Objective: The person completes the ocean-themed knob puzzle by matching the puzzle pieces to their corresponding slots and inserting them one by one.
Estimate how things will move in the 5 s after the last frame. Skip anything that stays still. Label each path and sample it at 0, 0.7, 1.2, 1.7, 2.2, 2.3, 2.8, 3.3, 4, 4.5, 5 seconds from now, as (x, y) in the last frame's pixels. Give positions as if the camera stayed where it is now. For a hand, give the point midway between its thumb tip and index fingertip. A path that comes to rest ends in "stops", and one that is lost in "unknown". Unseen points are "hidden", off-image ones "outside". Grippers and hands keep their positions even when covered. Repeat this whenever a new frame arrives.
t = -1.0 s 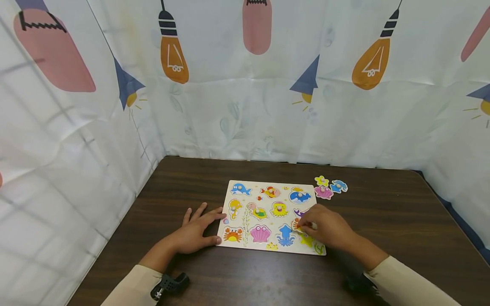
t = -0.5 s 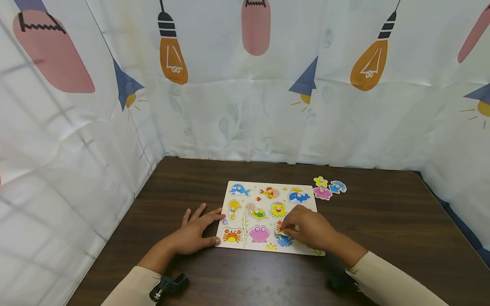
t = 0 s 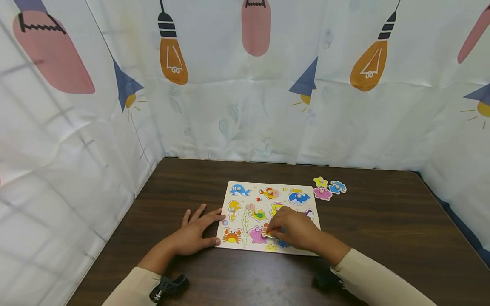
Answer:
orange crab puzzle piece: (268, 231) (253, 232) (242, 233) (231, 234) (228, 235) (227, 235) (229, 235) stops
right hand: (262, 238) (245, 238) (235, 239) (226, 240) (220, 240) (219, 240) (221, 241) (241, 234) (269, 220) (289, 208) (305, 201)

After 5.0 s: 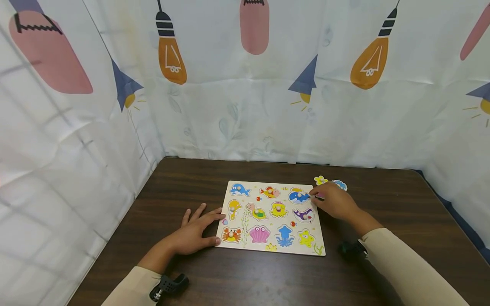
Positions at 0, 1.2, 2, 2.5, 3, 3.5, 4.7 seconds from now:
pink shell puzzle piece: hidden (323, 196) (323, 202) (319, 208) (309, 214) (300, 219) (281, 231)
right hand: (305, 201) (318, 198) (317, 204) (312, 210) (303, 217) (293, 224) (272, 235)

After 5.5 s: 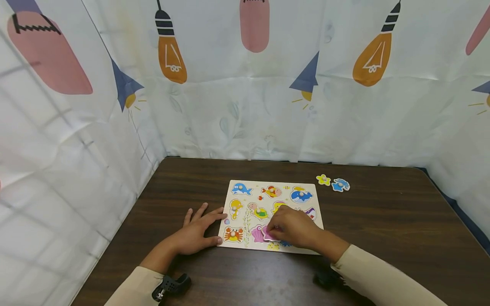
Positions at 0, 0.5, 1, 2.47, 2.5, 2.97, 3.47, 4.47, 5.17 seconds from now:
pink shell puzzle piece: (270, 233) (263, 233) stops
blue squid puzzle piece: (340, 184) (340, 184) (340, 184) (340, 184) (340, 184) (340, 184) (340, 186) (338, 197) (333, 203)
right hand: (261, 237) (254, 238) (249, 238) (306, 206) (308, 204) (323, 194) (332, 188) (332, 197) (327, 206)

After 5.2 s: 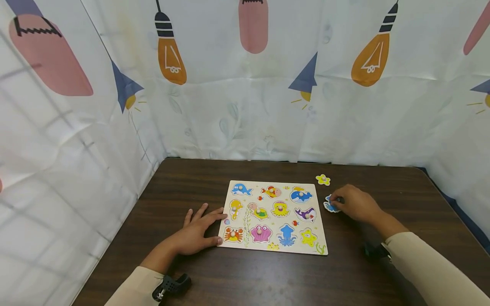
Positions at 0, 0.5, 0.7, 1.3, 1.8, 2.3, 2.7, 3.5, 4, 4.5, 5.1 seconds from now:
blue squid puzzle piece: (332, 203) (324, 209) (321, 213) (307, 223) (298, 230) (289, 234) stops
right hand: (326, 206) (319, 212) (315, 216) (302, 227) (292, 234) (282, 238) (278, 240) (295, 220) (310, 202) (319, 186) (316, 184)

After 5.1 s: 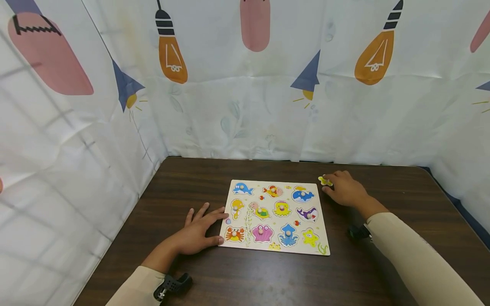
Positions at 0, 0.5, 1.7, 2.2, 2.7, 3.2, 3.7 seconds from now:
yellow starfish puzzle piece: (325, 181) (327, 191) (330, 203) (323, 213) (316, 224) (311, 235) (309, 237)
right hand: (318, 184) (323, 194) (324, 206) (319, 217) (313, 229) (307, 240) (304, 243)

